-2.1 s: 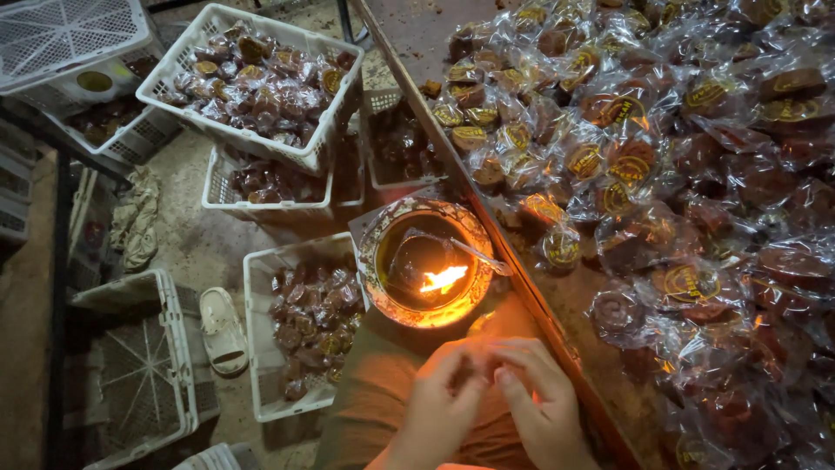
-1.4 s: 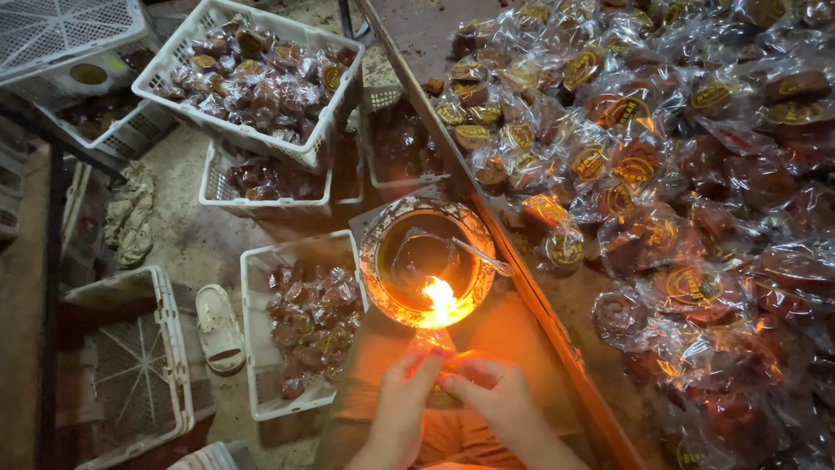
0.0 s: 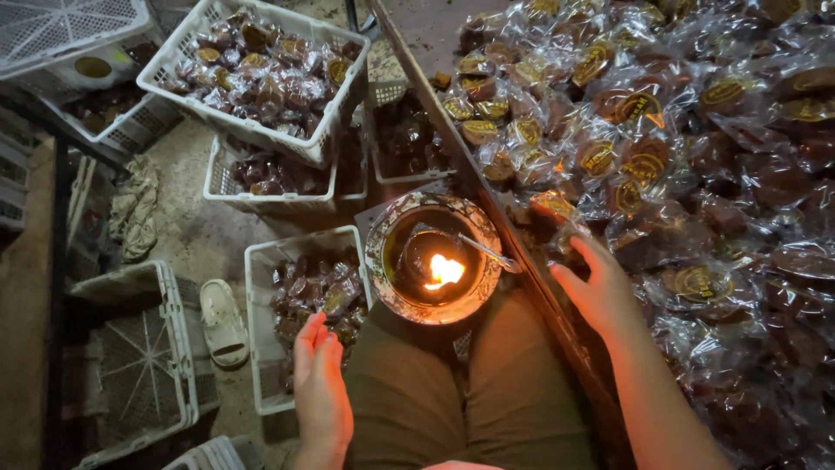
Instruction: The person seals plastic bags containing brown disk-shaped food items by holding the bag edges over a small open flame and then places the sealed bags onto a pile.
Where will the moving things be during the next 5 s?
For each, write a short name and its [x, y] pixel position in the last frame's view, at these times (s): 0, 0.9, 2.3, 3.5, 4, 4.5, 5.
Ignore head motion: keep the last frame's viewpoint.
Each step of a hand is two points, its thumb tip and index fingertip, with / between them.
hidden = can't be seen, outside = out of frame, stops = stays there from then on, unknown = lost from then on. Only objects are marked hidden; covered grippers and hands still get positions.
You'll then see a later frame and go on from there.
bagged brown disk with yellow label: [569, 244] [555, 280] [451, 344] [447, 353] [447, 341] [443, 340] [460, 354]
left hand: [331, 341]/[323, 316] [460, 372]/[462, 351] [460, 371]/[471, 357] [439, 381]/[444, 384] [432, 348]/[429, 349] [440, 342]/[427, 348] [449, 380]/[426, 370]
right hand: [559, 267]/[571, 238] [538, 318]/[546, 293] [474, 341]/[480, 360] [463, 360]/[465, 362] [462, 330]/[452, 331] [459, 337]/[459, 343] [452, 374]/[463, 332]

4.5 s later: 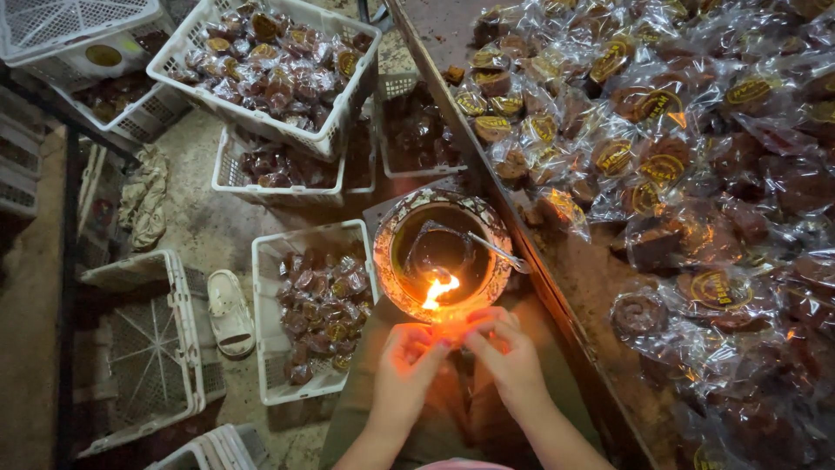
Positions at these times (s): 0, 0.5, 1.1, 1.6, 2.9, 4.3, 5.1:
bagged brown disk with yellow label: [450, 339] [466, 355] [387, 347] hidden hidden hidden hidden
bagged brown disk with yellow label: [638, 315] [638, 315] [638, 315] [574, 342] [458, 336] hidden hidden
bagged brown disk with yellow label: hidden hidden hidden hidden [641, 373] [587, 351] [462, 333]
left hand: [446, 341]/[433, 347] [455, 380]/[432, 370] [396, 359]/[381, 344] [454, 377]/[446, 328] [429, 347]/[460, 354] [467, 377]/[472, 364] [435, 354]/[444, 355]
right hand: [465, 337]/[466, 342] [458, 375]/[470, 332] [554, 329]/[551, 316] [585, 362]/[568, 326] [461, 313]/[463, 320] [594, 368]/[617, 349] [463, 304]/[493, 328]

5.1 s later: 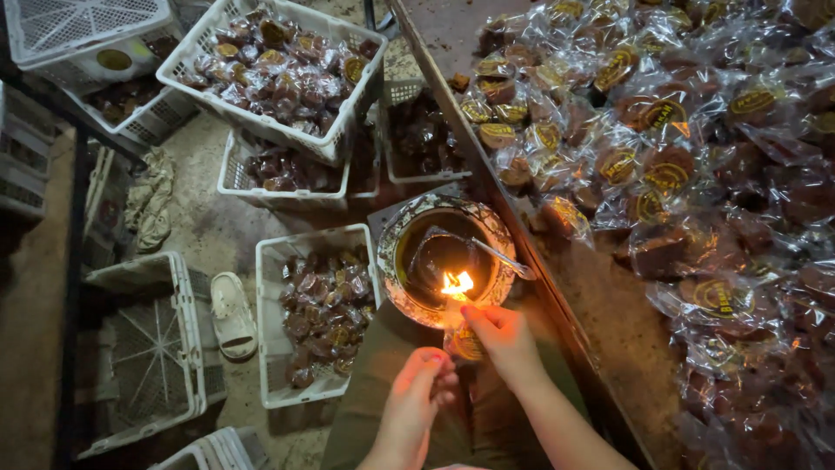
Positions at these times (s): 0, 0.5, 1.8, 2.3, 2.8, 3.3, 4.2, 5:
bagged brown disk with yellow label: [465, 339] [461, 360] hidden hidden hidden hidden hidden hidden
bagged brown disk: [663, 249] [663, 249] [493, 411] [485, 375] [462, 384] [421, 352] hidden hidden
bagged brown disk with yellow label: [565, 215] [565, 215] [565, 215] [565, 215] [565, 215] [565, 215] [570, 220] [460, 388]
left hand: [438, 359]/[446, 361] [450, 368]/[459, 345] [486, 388]/[495, 378] [490, 419]/[474, 340] [476, 396]/[479, 391] [405, 348]/[414, 336] [408, 317]/[389, 274] [453, 347]/[455, 350]
right hand: [467, 310]/[496, 335] [472, 363]/[465, 356] [471, 451]/[488, 408] [486, 387]/[492, 384] [462, 370]/[455, 368] [442, 334]/[446, 344] [561, 236]/[584, 206] [461, 368]/[456, 370]

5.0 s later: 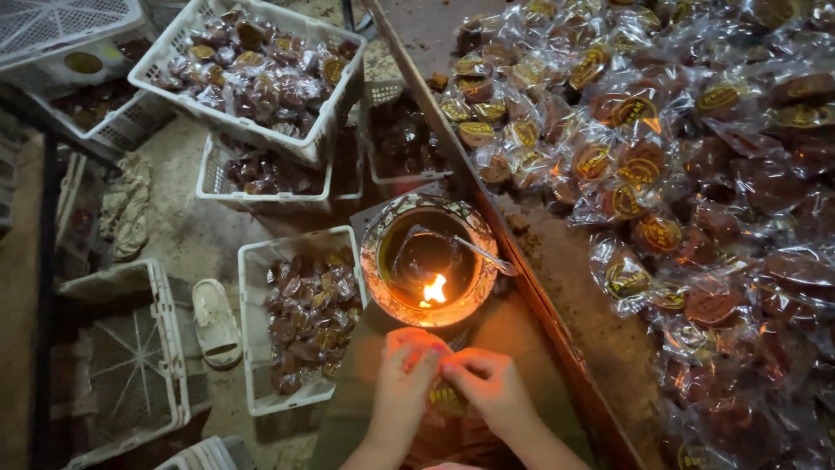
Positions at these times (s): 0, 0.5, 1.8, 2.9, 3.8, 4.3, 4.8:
bagged brown disk with yellow label: [445, 385] [440, 327] hidden hidden hidden hidden hidden
bagged brown disk with yellow label: [625, 277] [625, 277] [452, 362] [386, 333] hidden hidden hidden
bagged brown disk with yellow label: [658, 234] [658, 234] [658, 234] [658, 234] [486, 382] [464, 409] [443, 336]
left hand: [436, 345]/[439, 348] [427, 347]/[422, 330] [442, 348]/[461, 366] [386, 366]/[390, 350] [477, 369]/[462, 361] [427, 357]/[428, 347] [447, 347]/[429, 317]
right hand: [445, 366]/[441, 368] [435, 330]/[434, 335] [448, 385]/[450, 358] [550, 278]/[550, 277] [494, 381]/[504, 360] [471, 374]/[475, 368] [452, 322]/[447, 326]

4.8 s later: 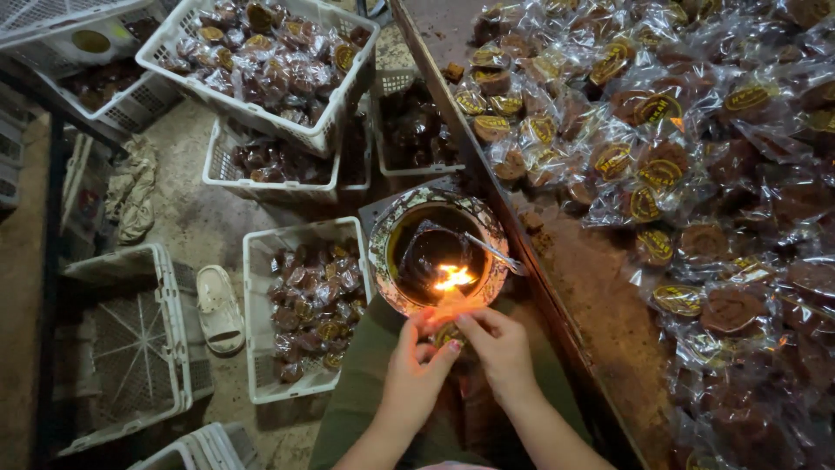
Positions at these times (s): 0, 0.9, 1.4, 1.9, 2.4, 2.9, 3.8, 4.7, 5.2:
bagged brown disk with yellow label: [451, 334] [374, 325] hidden hidden hidden hidden hidden hidden hidden
bagged brown disk with yellow label: [654, 247] [654, 247] [587, 333] [466, 382] [450, 342] [467, 358] hidden hidden hidden
bagged brown disk: [732, 309] [732, 309] [732, 309] [732, 309] [732, 309] [732, 309] [633, 303] [451, 327] [459, 335]
left hand: [455, 346]/[437, 314] [391, 361]/[389, 335] [477, 398]/[481, 384] [454, 346]/[455, 352] [449, 349]/[439, 321] [469, 388]/[485, 378] [451, 366]/[459, 347] [451, 345]/[435, 307] [444, 361]/[456, 337]
right hand: [460, 320]/[455, 324] [586, 290]/[589, 287] [611, 317]/[596, 330] [472, 380]/[469, 359] [461, 319]/[448, 315] [479, 335]/[478, 350] [611, 305]/[611, 286] [462, 334]/[457, 321] [474, 325]/[473, 328]

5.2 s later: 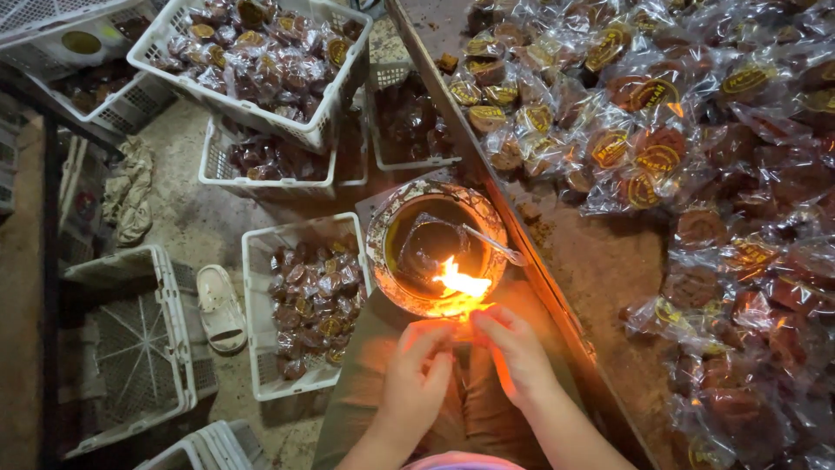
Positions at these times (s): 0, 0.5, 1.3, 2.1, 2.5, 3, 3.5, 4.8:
bagged brown disk: [459, 326] [422, 328] hidden hidden hidden hidden hidden hidden
bagged brown disk with yellow label: [667, 317] [667, 317] [509, 399] [452, 377] [448, 329] [395, 342] hidden hidden
bagged brown disk: [693, 286] [693, 286] [693, 286] [693, 286] [693, 286] [693, 286] [622, 296] [456, 328]
left hand: [445, 353]/[457, 328] [432, 375]/[443, 360] [542, 422]/[539, 385] [450, 334]/[449, 325] [448, 340]/[448, 314] [387, 324]/[379, 325] [363, 328]/[361, 317] [451, 335]/[441, 329]
right hand: [475, 317]/[474, 320] [541, 323]/[530, 327] [539, 371]/[540, 377] [460, 345]/[459, 350] [461, 299]/[461, 312] [520, 337]/[515, 332] [608, 310]/[617, 280] [461, 331]/[462, 337]

